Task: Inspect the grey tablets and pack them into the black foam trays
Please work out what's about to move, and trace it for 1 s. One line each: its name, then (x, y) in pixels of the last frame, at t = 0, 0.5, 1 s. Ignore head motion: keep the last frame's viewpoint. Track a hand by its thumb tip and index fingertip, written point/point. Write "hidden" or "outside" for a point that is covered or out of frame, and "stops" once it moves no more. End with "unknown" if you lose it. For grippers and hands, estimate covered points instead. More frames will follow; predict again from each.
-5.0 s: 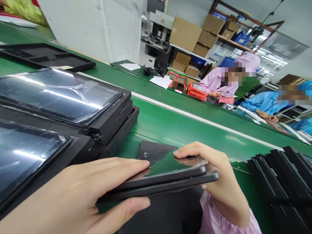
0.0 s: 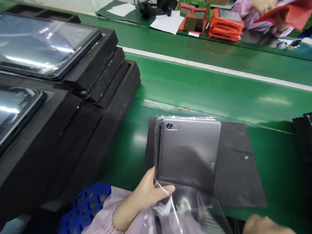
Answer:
grey tablet in clear sleeve: (189, 153) (202, 171) (241, 153)
grey tablet in clear sleeve: (157, 150) (161, 159) (170, 165)
left hand: (176, 185)/(174, 168) (176, 182)/(170, 170) (158, 181)/(155, 172)

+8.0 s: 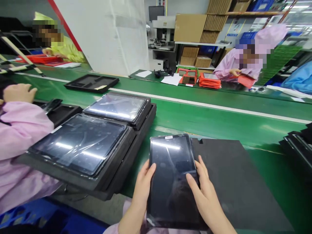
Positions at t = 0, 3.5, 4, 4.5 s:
grey tablet in clear sleeve: hidden (230, 176) (217, 171) (218, 168)
grey tablet in clear sleeve: (173, 181) (214, 161) (211, 157) (215, 155)
right hand: (186, 171)/(187, 159) (212, 170)/(234, 155) (237, 165)/(231, 153) (238, 160)/(229, 149)

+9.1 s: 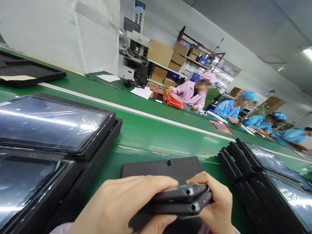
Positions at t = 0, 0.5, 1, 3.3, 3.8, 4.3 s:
grey tablet in clear sleeve: (173, 208) (191, 227) (198, 186) (207, 178) (208, 179) (208, 168)
grey tablet in clear sleeve: (173, 193) (186, 204) (192, 175) (202, 175) (203, 177) (202, 162)
right hand: (183, 187)/(190, 188) (206, 182)/(197, 188) (204, 186)/(204, 181) unknown

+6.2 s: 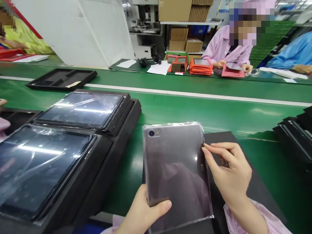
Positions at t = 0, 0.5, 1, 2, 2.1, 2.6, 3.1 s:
grey tablet in clear sleeve: (178, 175) (177, 165) (181, 168) (265, 170) (222, 163) (224, 171) (224, 171)
grey tablet in clear sleeve: hidden hidden hidden (160, 178) (161, 182) (162, 181) (166, 173)
left hand: (169, 198)/(162, 185) (168, 199)/(161, 184) (169, 201)/(163, 184) (143, 182)/(151, 175) (144, 184)/(152, 178) (150, 189)/(153, 185) (153, 187)/(151, 185)

